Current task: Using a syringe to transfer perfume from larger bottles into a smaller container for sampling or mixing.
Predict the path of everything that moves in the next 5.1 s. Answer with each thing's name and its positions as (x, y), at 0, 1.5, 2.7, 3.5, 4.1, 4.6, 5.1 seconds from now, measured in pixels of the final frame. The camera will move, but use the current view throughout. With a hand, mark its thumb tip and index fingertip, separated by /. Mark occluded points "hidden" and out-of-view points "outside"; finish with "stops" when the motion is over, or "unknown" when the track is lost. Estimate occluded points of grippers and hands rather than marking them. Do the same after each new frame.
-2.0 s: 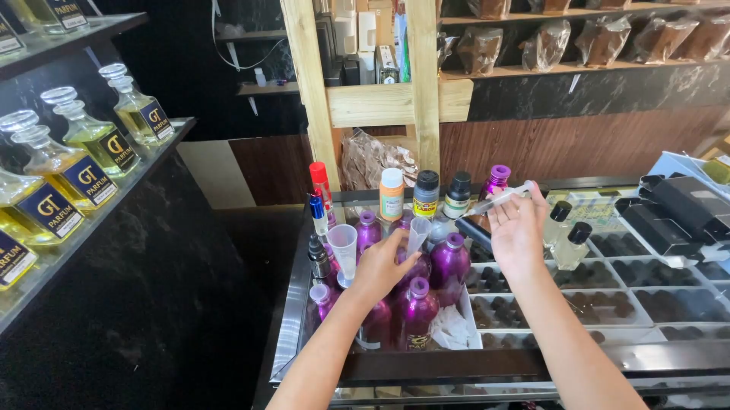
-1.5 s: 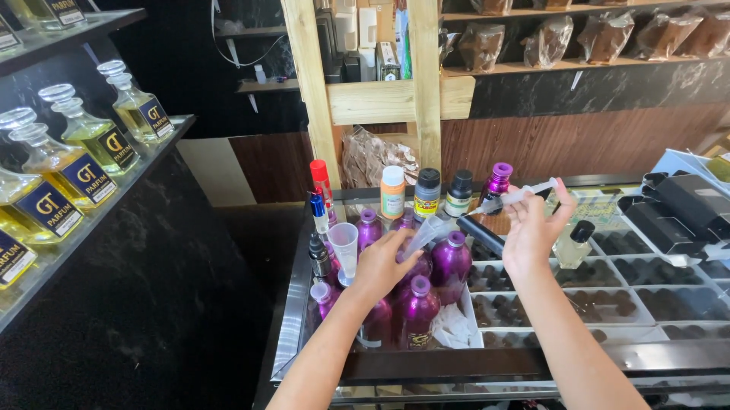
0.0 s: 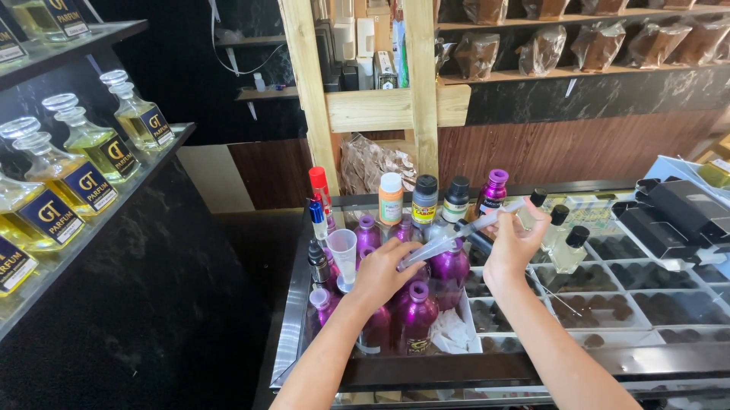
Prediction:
clear syringe with long needle: (492, 216) (493, 219) (497, 220) (466, 227) hidden hidden (466, 259)
small clear measuring cup: (431, 248) (431, 249) (431, 250) (415, 240) (415, 238) (421, 220) (421, 220)
left hand: (422, 266)/(423, 247) (421, 266)/(423, 249) (421, 267)/(423, 247) (422, 265)/(412, 246) (416, 264)/(412, 249) (430, 274)/(406, 281) (436, 290)/(407, 298)
right hand: (500, 213)/(526, 198) (515, 213)/(536, 200) (522, 214)/(538, 203) (458, 234)/(458, 213) (431, 270)/(421, 272) (427, 262)/(420, 253) (400, 294)/(403, 288)

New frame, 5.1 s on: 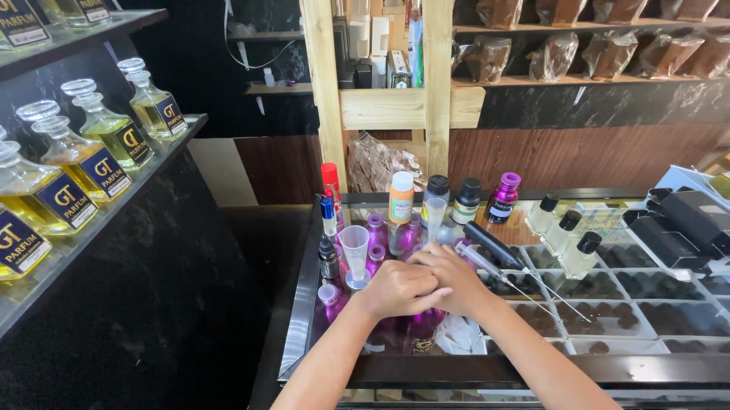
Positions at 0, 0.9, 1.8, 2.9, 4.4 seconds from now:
small clear measuring cup: (435, 219) (435, 219) (438, 220) (449, 226) (446, 229)
large clear measuring cup: (355, 252) (391, 231) (396, 231) (405, 231) (409, 234)
left hand: (449, 289)/(418, 296) (445, 275)/(418, 284) (409, 244)/(388, 223) (402, 247)/(404, 221) (402, 249)/(404, 224)
right hand: (409, 293)/(413, 287) (394, 279)/(409, 272) (428, 223)/(447, 211) (439, 232)/(437, 210) (441, 235)/(433, 216)

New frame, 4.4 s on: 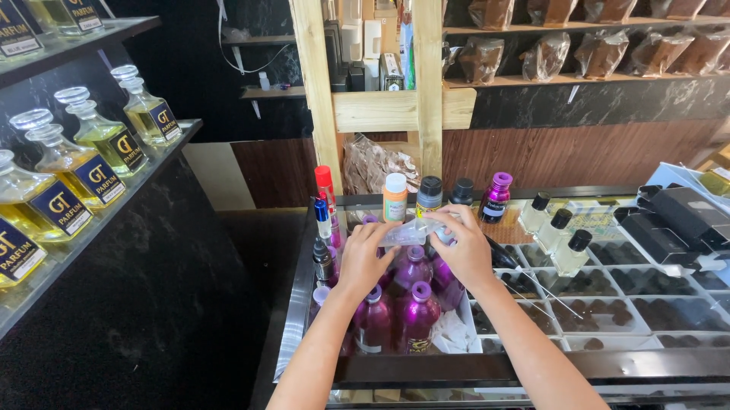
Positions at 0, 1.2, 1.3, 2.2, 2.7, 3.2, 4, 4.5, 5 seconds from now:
small clear measuring cup: (438, 229) (439, 228) (440, 228) (440, 227) (440, 227) (439, 227) (439, 225) (443, 216) (444, 215)

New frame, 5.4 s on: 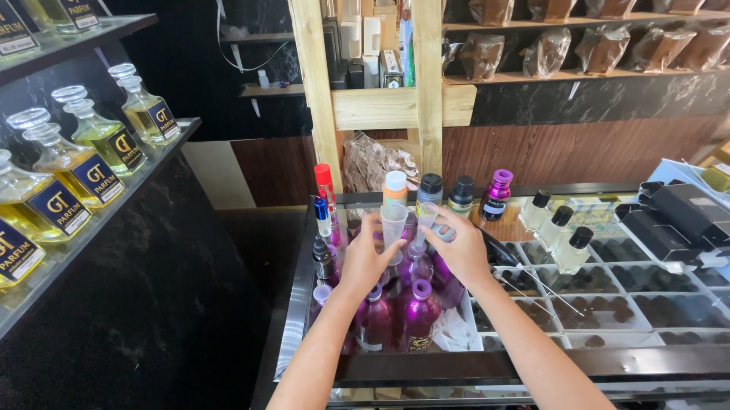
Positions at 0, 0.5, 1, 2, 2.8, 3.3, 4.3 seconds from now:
small clear measuring cup: (425, 222) (421, 222) (404, 209) stops
large clear measuring cup: (392, 230) (392, 230) (392, 232) (396, 232) (399, 232) (413, 237) (418, 241)
black handheld electric mixer: (496, 247) (496, 247) (496, 247) (492, 217) (505, 210) (505, 208) (489, 214)
left hand: (406, 243)/(385, 221) (409, 249)/(382, 221) (406, 244)/(381, 223) (404, 251)/(386, 224) (401, 250)/(395, 222) (404, 254)/(408, 229) (409, 257)/(410, 234)
right hand: (419, 229)/(431, 207) (422, 249)/(432, 248) (424, 253)/(413, 244) (482, 192)/(482, 197) (533, 197)/(518, 201) (530, 196)/(516, 191) (515, 204)/(502, 199)

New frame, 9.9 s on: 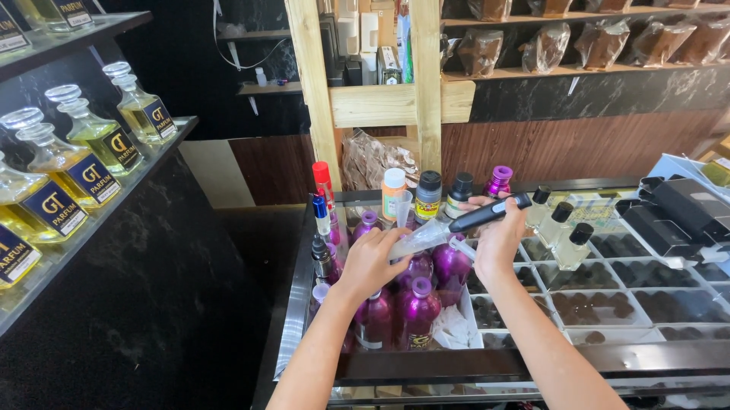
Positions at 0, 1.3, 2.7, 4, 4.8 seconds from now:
large clear measuring cup: (417, 239) (397, 224) (403, 240) (351, 245) (351, 245)
black handheld electric mixer: (489, 212) (475, 216) (494, 242) (494, 242) hidden
left hand: (410, 257)/(409, 233) (406, 246)/(390, 224) (415, 264)/(398, 224) (456, 331)/(423, 310) (448, 285)/(418, 291)
right hand: (514, 200)/(502, 195) (469, 195)/(471, 194) (436, 258)/(424, 261) (383, 278)/(364, 278) (450, 198)/(467, 194)

